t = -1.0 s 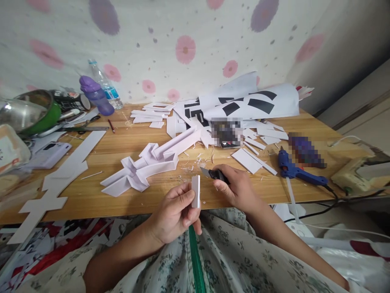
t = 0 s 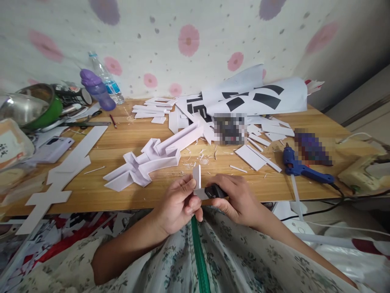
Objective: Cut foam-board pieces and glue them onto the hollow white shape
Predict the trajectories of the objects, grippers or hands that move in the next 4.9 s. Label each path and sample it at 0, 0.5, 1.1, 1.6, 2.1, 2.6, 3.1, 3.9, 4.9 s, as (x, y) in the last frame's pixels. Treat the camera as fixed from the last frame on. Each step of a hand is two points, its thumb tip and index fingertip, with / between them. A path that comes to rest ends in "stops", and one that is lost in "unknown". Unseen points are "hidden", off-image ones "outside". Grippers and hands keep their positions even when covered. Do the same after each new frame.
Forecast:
small white foam-board strip: (197, 179) (204, 184) (200, 183) (194, 176) (196, 176) (196, 178) (199, 180) (204, 187) (203, 185)
black utility knife: (218, 192) (224, 177) (232, 181) (234, 180) (218, 188) (216, 190) (218, 192) (218, 187) (228, 168)
left hand: (199, 179)/(197, 189) (205, 184)/(199, 195) (201, 177)/(193, 170) (198, 172)/(197, 179) (201, 176)/(197, 182) (201, 178)/(196, 185) (205, 182)/(200, 190) (208, 188)/(205, 196) (205, 185)/(200, 195)
right hand: (215, 202)/(209, 191) (205, 179)/(209, 176) (209, 187)/(207, 187) (210, 182)/(214, 185) (217, 188)/(209, 186) (217, 188)/(210, 187) (212, 189)/(210, 189) (215, 184)/(212, 184) (210, 174)/(213, 177)

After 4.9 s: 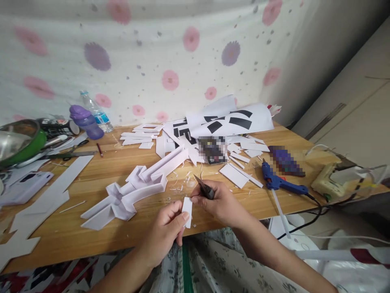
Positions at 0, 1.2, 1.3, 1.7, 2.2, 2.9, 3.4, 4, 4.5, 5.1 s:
small white foam-board strip: (188, 212) (178, 204) (176, 207) (177, 207) (179, 205) stops
left hand: (189, 211)/(186, 224) (174, 207)/(172, 212) (172, 206)/(172, 210) (172, 207)/(167, 200) (171, 203)/(169, 200) (169, 201)/(174, 204) (168, 204)/(175, 206) (168, 207)/(172, 208) (172, 202)/(172, 204) (173, 203)/(173, 204)
right hand: (192, 200)/(195, 202) (189, 206)/(183, 200) (188, 209)/(182, 206) (194, 218)/(185, 220) (183, 214)/(178, 203) (185, 215)/(175, 207) stops

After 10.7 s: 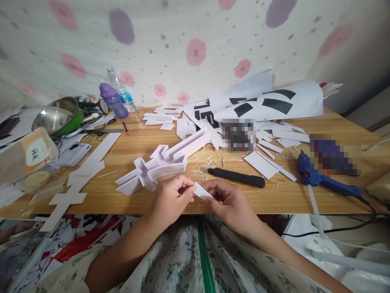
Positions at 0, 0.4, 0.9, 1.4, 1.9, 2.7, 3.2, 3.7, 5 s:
small white foam-board strip: (202, 192) (201, 191) (199, 193) (174, 203) (158, 210) (145, 184) (145, 186) (146, 185) (181, 197)
left hand: (193, 187)/(193, 190) (190, 184)/(192, 188) (193, 189)/(191, 194) (167, 204)/(166, 210) (152, 206)/(154, 213) (140, 189)/(147, 183) (143, 189)/(146, 185) (144, 191)/(145, 182) (178, 197)/(173, 202)
right hand: (204, 199)/(198, 193) (203, 198)/(198, 192) (199, 201)/(196, 194) (176, 208)/(176, 213) (160, 217)/(154, 216) (152, 182)/(152, 184) (150, 182)/(151, 183) (150, 184)/(149, 189) (186, 198)/(181, 197)

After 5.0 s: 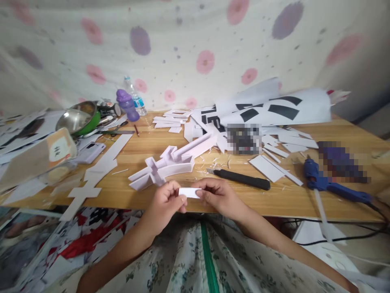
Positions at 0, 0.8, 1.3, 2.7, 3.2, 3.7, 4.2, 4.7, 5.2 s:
small white foam-board strip: (190, 193) (202, 179) (203, 180) (190, 195) (148, 176) (155, 179) (156, 180) (153, 185) (212, 189)
black utility knife: (240, 178) (231, 182) (225, 187) (225, 179) (224, 181) (224, 183) (224, 183) (225, 181) (220, 173)
left hand: (187, 193)/(183, 198) (204, 178)/(200, 186) (204, 182)/(200, 190) (185, 197)/(183, 205) (149, 177)/(148, 184) (157, 179)/(156, 186) (157, 179)/(158, 185) (154, 184)/(153, 188) (210, 191)/(203, 198)
right hand: (195, 194)/(190, 193) (227, 187)/(222, 173) (223, 195)/(216, 178) (219, 183)/(220, 173) (218, 186)/(218, 173) (218, 187)/(218, 174) (218, 187)/(217, 175) (220, 186)/(219, 173) (218, 174)/(208, 173)

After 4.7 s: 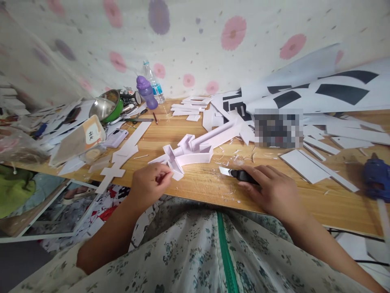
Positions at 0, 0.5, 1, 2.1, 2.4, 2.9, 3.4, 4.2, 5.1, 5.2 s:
small white foam-board strip: (170, 173) (234, 184) (230, 167) (235, 178) (235, 179) (234, 181) (234, 178) (235, 179) (235, 181) (235, 182)
black utility knife: (248, 177) (246, 167) (255, 186) (259, 184) (260, 182) (277, 173) (258, 187) stops
left hand: (171, 172)/(170, 176) (231, 186)/(222, 192) (230, 172)/(221, 181) (233, 179)/(225, 193) (234, 181)/(225, 193) (235, 181)/(223, 193) (236, 180)/(222, 192) (237, 181)/(224, 192) (236, 182)/(226, 196) (235, 183)/(226, 197)
right hand: (242, 181)/(242, 167) (244, 169)/(230, 167) (251, 194)/(246, 173) (252, 191)/(249, 171) (254, 190)/(250, 170) (265, 178)/(262, 163) (254, 197)/(248, 175) (256, 199)/(248, 177) (257, 197)/(249, 175) (256, 195)/(250, 174)

